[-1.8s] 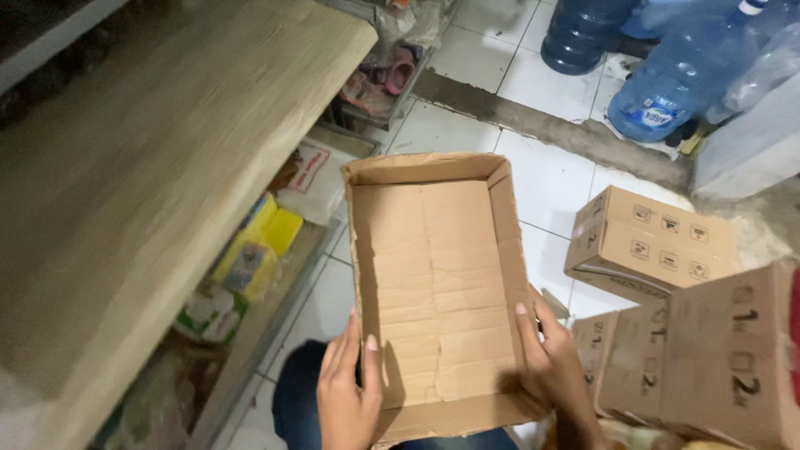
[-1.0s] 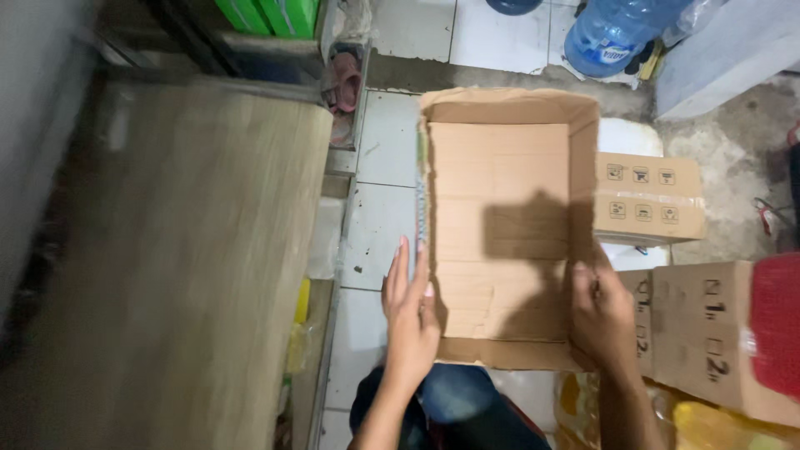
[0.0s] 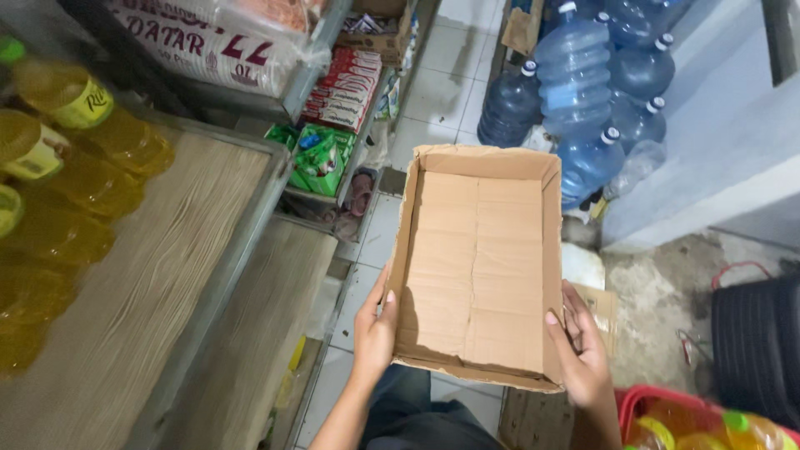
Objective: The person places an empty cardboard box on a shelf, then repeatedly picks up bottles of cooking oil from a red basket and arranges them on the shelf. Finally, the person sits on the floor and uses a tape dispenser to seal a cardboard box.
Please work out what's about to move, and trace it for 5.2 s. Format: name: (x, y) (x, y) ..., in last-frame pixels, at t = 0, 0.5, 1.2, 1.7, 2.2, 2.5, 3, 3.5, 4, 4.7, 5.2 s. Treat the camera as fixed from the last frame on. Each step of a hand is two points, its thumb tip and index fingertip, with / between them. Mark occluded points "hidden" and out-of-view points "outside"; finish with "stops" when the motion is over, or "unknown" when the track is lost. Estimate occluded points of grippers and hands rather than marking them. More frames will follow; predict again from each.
shallow open cardboard box: (478, 265) (465, 157) (494, 35) outside outside outside outside outside outside outside outside
left hand: (392, 295)/(388, 267) (387, 150)/(382, 129) outside outside outside outside outside outside outside outside outside
right hand: (552, 320)/(563, 285) (549, 158)/(568, 128) (565, 37)/(565, 22) outside outside outside outside outside outside outside outside

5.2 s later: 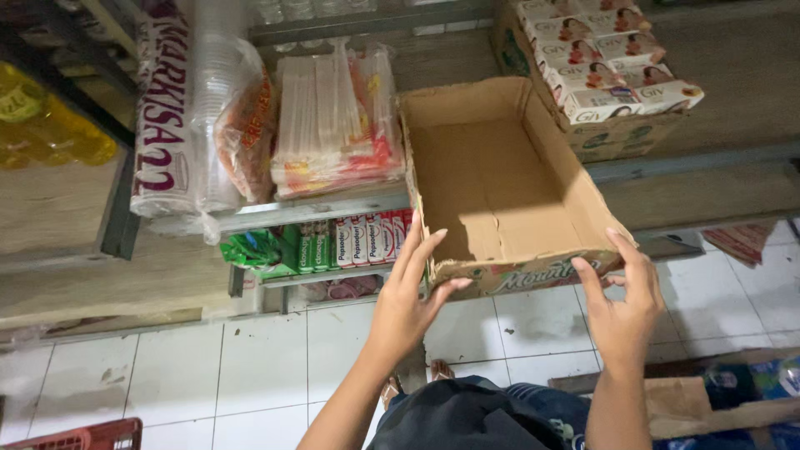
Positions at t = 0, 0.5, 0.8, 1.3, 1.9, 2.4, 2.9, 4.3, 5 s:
shallow open cardboard box: (502, 188) (490, 169) (484, 146) (470, 116) (462, 104) (438, 102) (438, 102) hidden hidden
left hand: (464, 285)/(439, 231) (454, 250)/(429, 203) (445, 240)/(438, 196) (435, 221)/(438, 177) (447, 227)/(431, 175) (440, 225)/(416, 178) (294, 387)/(253, 359) outside outside
right hand: (577, 260)/(611, 232) (495, 269)/(507, 241) (489, 238)/(493, 210) (488, 207)/(480, 178) (475, 202)/(478, 175) (443, 224)/(450, 189) (297, 389)/(268, 353) outside outside

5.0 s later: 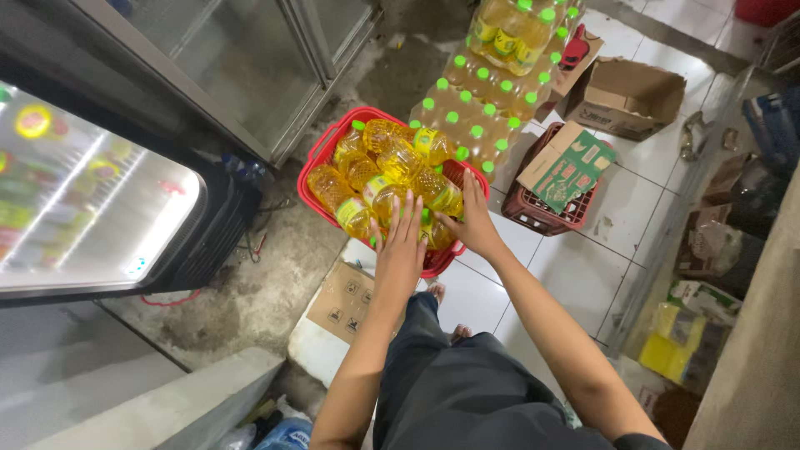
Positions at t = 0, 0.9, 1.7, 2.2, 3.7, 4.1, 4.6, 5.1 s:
green-capped cooking oil bottle: (434, 190) (523, 250) (522, 249) (555, 268) outside outside outside outside
green-capped cooking oil bottle: (396, 150) (396, 150) (396, 150) (419, 142) outside outside outside outside
left hand: (424, 241)/(418, 200) (502, 270)/(507, 213) (475, 231)/(468, 190) (431, 170)/(448, 123) outside outside outside outside
right hand: (438, 219)/(469, 173) (544, 261)/(523, 219) (530, 231)/(528, 222) (565, 247)/(564, 237) outside outside outside outside

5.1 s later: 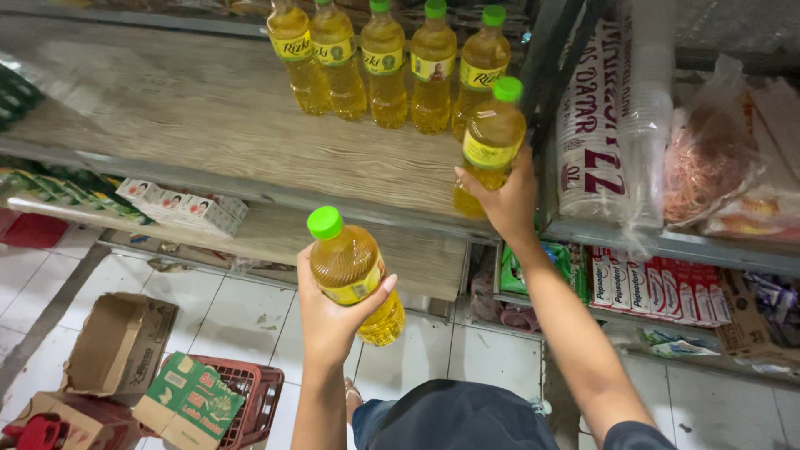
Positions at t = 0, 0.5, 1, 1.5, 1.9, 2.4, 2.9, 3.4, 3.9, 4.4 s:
green-capped cooking oil bottle: (488, 150) (471, 152) (479, 147) (479, 150) (476, 153) (477, 154) (479, 148) (472, 126) (468, 125) (473, 105)
green-capped cooking oil bottle: (354, 278) (377, 280) (393, 293) (401, 304) (406, 309) (419, 296) (432, 295) (432, 298) (435, 302) (466, 224)
left hand: (393, 282)/(340, 241) (414, 291)/(365, 248) (429, 302)/(378, 260) (437, 312)/(386, 266) (441, 318)/(390, 270) (458, 301)/(403, 255) (471, 306)/(419, 255) (471, 309)/(418, 257) (474, 314)/(421, 261) (503, 239)/(444, 181)
right hand: (454, 172)/(502, 136) (450, 201)/(481, 167) (463, 206)/(498, 172) (463, 206)/(496, 169) (454, 207)/(495, 167) (457, 209)/(494, 170) (460, 202)/(495, 168) (460, 185)/(490, 151) (464, 181)/(481, 168) (453, 271)/(468, 234)

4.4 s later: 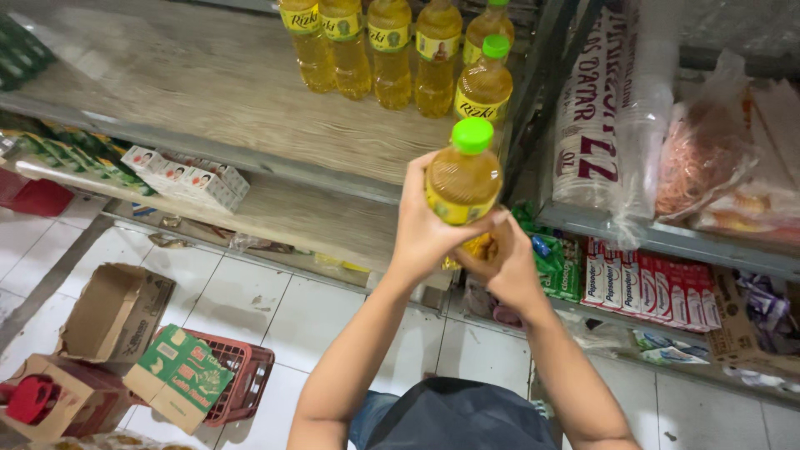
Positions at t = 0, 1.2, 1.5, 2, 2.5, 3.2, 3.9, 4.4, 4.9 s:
green-capped cooking oil bottle: (464, 194) (484, 127) (485, 128) (535, 152) (569, 171) (475, 142) (477, 135) (475, 130) (459, 163)
left hand: (500, 216)/(448, 155) (460, 173)/(452, 136) (461, 170)/(453, 137) (459, 169)/(450, 138) (473, 166)/(445, 137) (443, 183)/(443, 151) (466, 176)/(440, 153) (475, 176)/(447, 149) (405, 270)/(378, 233)
right hand: (450, 248)/(468, 213) (461, 171)/(488, 139) (461, 170)/(486, 136) (504, 196)/(532, 162) (535, 216)/(561, 187) (462, 182)/(481, 156) (464, 190)/(496, 153) (474, 187)/(495, 152) (410, 277)/(412, 240)

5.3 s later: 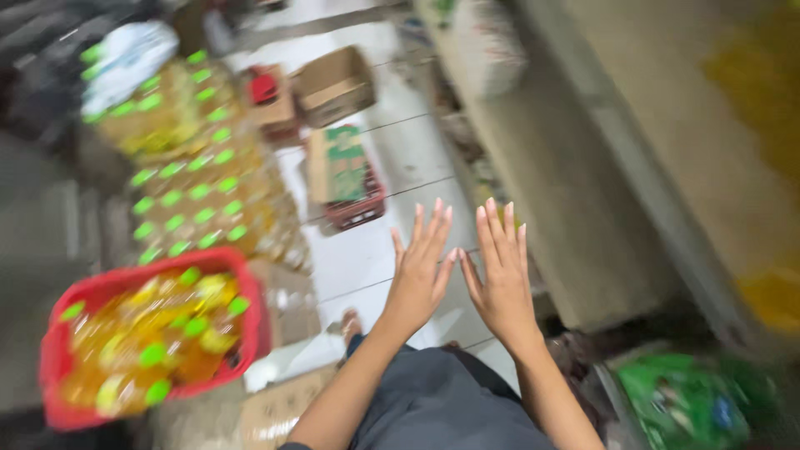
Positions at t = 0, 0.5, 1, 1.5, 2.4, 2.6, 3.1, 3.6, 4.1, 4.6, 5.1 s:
green-capped cooking oil bottle: hidden (189, 288) (189, 288) (189, 288) (245, 292) (244, 288) (254, 296) (295, 277) (297, 284) (302, 282) (317, 267)
green-capped cooking oil bottle: hidden hidden hidden hidden (120, 305) (120, 305) (120, 305) (120, 305) (154, 305) (155, 298) (164, 265)
left hand: (454, 255)/(448, 211) (221, 280)/(190, 249) (131, 323)/(93, 303) (115, 353)/(77, 315) (177, 312)/(181, 291) (164, 307)/(169, 289) (181, 317)/(184, 292) (168, 282)/(143, 254) (186, 311)/(179, 284) (191, 314)/(164, 291) (174, 283)/(176, 282)
right hand: (461, 256)/(482, 210) (224, 286)/(201, 249) (172, 338)/(122, 306) (136, 341)/(108, 321) (193, 276)/(185, 253) (219, 297)/(212, 288) (217, 311)/(215, 292) (236, 308)/(238, 286) (240, 310)/(239, 292) (248, 299)/(251, 289) (265, 279)/(265, 273)

